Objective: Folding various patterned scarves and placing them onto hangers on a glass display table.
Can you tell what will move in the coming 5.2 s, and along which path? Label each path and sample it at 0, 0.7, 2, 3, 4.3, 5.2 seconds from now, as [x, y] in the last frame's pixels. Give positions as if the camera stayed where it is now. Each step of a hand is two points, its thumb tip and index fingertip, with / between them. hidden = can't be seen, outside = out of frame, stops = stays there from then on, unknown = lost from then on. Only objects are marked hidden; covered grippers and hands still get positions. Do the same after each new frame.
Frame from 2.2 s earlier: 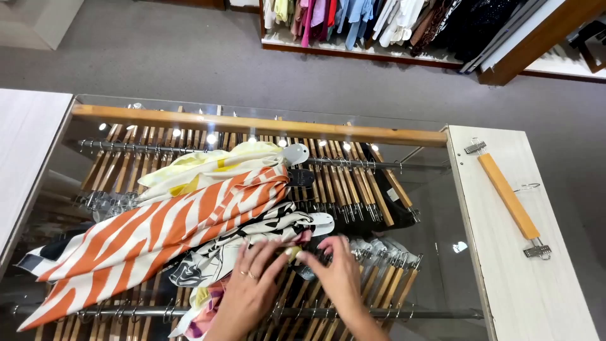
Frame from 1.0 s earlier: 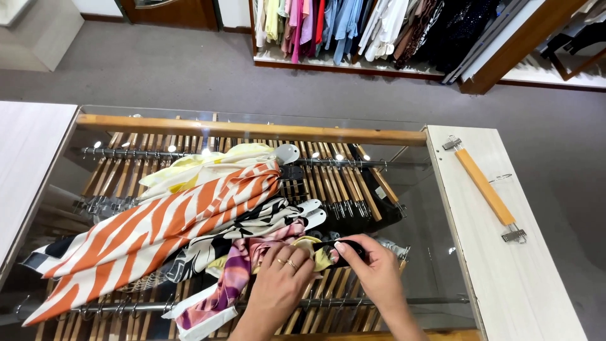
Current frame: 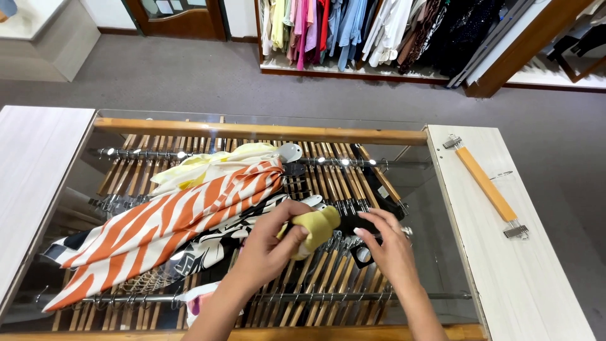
olive green patterned scarf: [312, 230] [367, 253] [318, 258] [317, 247] [312, 230] [320, 252]
black plastic scarf hanger: [358, 244] hidden [430, 254] stops
orange and white striped scarf: [170, 222] [168, 224] [112, 202] stops
black and white patterned scarf: [223, 239] [218, 239] [175, 215] stops
pink and purple scarf: [201, 301] [227, 274] [203, 243] stops
left hand: [306, 227]/[313, 222] [290, 221]/[279, 202] [340, 244]/[310, 256] [209, 277]/[205, 285] [295, 245]/[288, 217] [282, 218]/[274, 226]
right hand: [358, 229]/[359, 213] [366, 229]/[361, 225] [381, 254]/[392, 221] [466, 215]/[468, 208] [346, 239]/[346, 219] [368, 244]/[369, 223]

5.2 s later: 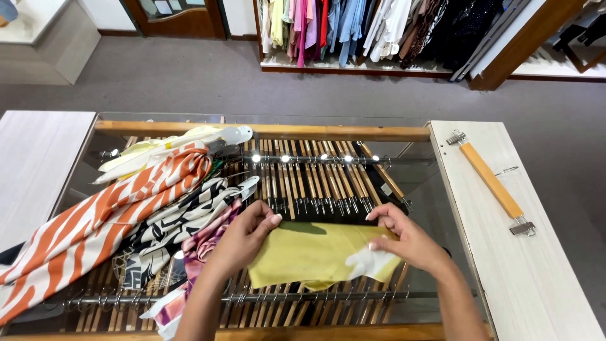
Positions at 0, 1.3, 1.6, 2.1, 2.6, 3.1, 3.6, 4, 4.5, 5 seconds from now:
olive green patterned scarf: [320, 254] [324, 242] [319, 233] [323, 234] [324, 236] [312, 234] [325, 228] [315, 217] [322, 221] [321, 208]
left hand: [280, 220]/[273, 229] [286, 228]/[287, 217] [317, 320]/[325, 311] [299, 280]/[306, 276] [244, 216]/[231, 195] [349, 305]/[356, 279] [343, 307]/[353, 284] [341, 303]/[353, 280] [312, 305]/[311, 299] [305, 267]/[304, 266]
right hand: [368, 245]/[370, 223] [347, 226]/[343, 217] [325, 271]/[328, 267] [350, 166]/[353, 145] [376, 231]/[372, 219] [366, 174]/[385, 168] [320, 179]/[323, 151] [297, 147]/[300, 117] [363, 314]/[351, 287] [359, 267]/[354, 252]

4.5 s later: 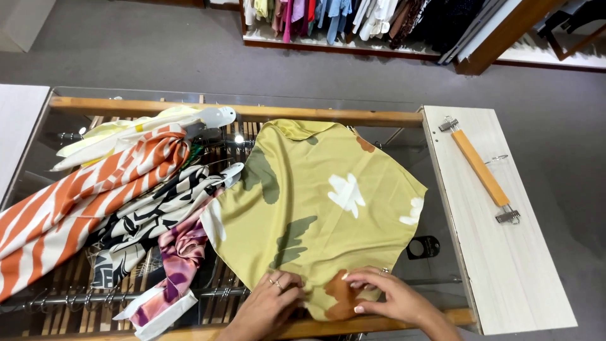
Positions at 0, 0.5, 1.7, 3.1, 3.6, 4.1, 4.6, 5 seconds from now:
olive green patterned scarf: [314, 213] [314, 199] [310, 219] [312, 224] [315, 222] stops
left hand: [304, 301]/[303, 295] [297, 263]/[295, 262] [229, 295]/[226, 295] [240, 280]/[238, 281] [283, 293]/[290, 280] [252, 276]/[250, 262] [286, 289]/[290, 274] [257, 274]/[269, 256]
right hand: [357, 309]/[344, 281] [351, 259]/[346, 244] [380, 277]/[389, 280] [379, 269]/[380, 268] [346, 286]/[340, 272] [369, 264]/[370, 261] [345, 277]/[348, 257] [364, 262]/[356, 242]

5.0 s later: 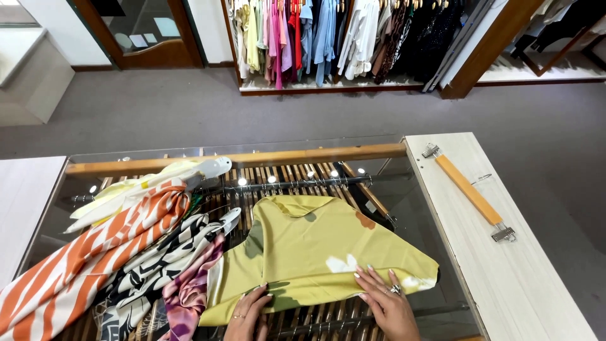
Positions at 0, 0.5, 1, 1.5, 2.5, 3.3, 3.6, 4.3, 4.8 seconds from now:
olive green patterned scarf: [314, 256] [316, 260] [320, 253] [305, 261] [302, 256] [299, 269] [303, 265] [303, 285] [313, 286]
left hand: [259, 317]/[269, 297] [242, 308]/[254, 286] [241, 299]/[242, 288] [220, 296]/[212, 278] [215, 300]/[216, 294] [243, 309]/[259, 284] [229, 298]/[228, 291] [249, 296]/[255, 276] [295, 267]/[299, 260]
right hand: [364, 294]/[355, 275] [371, 293]/[355, 276] [389, 279]/[378, 271] [383, 269]/[389, 255] [402, 272]/[400, 265] [347, 290]/[344, 267] [375, 277]/[366, 263] [351, 290]/[349, 279] [323, 315]/[315, 302]

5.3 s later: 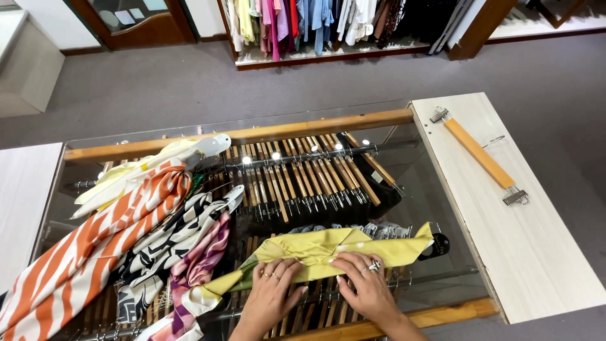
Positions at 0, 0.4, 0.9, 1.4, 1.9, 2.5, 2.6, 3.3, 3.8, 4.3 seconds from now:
olive green patterned scarf: [317, 254] [317, 246] [320, 243] [338, 247] [373, 275] [367, 302] [363, 299] [336, 269] [347, 269] [336, 281]
black plastic scarf hanger: [435, 246] [435, 246] [435, 246] [435, 246] [435, 246] [424, 242] [413, 228] [326, 222] [357, 242] [350, 247]
left hand: [307, 287]/[301, 265] [297, 261]/[294, 255] [308, 239]/[303, 220] [339, 256]/[340, 252] [362, 225]/[358, 226] [421, 247]/[416, 236] [412, 226]/[401, 234] [323, 234]/[328, 233] [347, 257]/[349, 250] [342, 254]/[338, 266]
right hand: [339, 279]/[332, 264] [340, 259]/[337, 256] [334, 235]/[335, 228] [352, 260]/[339, 265] [386, 262]/[377, 257] [378, 282]/[373, 273] [376, 274]/[372, 277] [337, 237]/[347, 227] [348, 245]/[356, 243] [344, 252]/[345, 240]

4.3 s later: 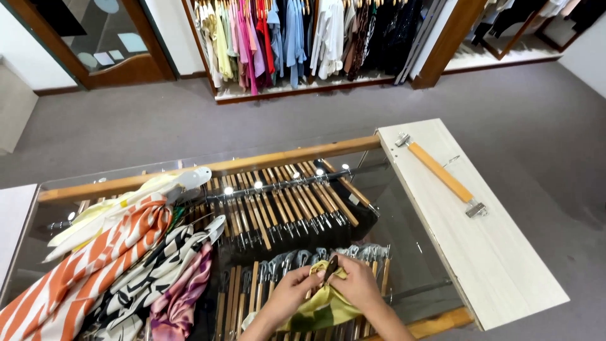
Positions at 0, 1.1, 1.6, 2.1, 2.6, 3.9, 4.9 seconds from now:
olive green patterned scarf: [320, 303] [299, 270] [315, 271] [315, 244] [310, 243] [317, 235] [344, 197]
black plastic scarf hanger: [330, 268] [334, 270] [314, 238] [322, 202] [306, 192] [366, 191] [392, 188]
pink and purple scarf: [180, 298] [180, 298] [180, 298] [180, 298] [180, 298] [180, 298] [168, 319]
left hand: [323, 275]/[320, 288] [253, 230]/[264, 235] [264, 221]/[263, 213] [319, 240]/[310, 223] [308, 231]/[300, 234] [274, 259]/[276, 265] [234, 261]/[220, 256]
right hand: [326, 274]/[327, 263] [336, 271]/[332, 274] [320, 234]/[321, 241] [334, 196]/[330, 200] [318, 219]/[321, 224] [362, 193]/[363, 192] [327, 208]/[320, 195]

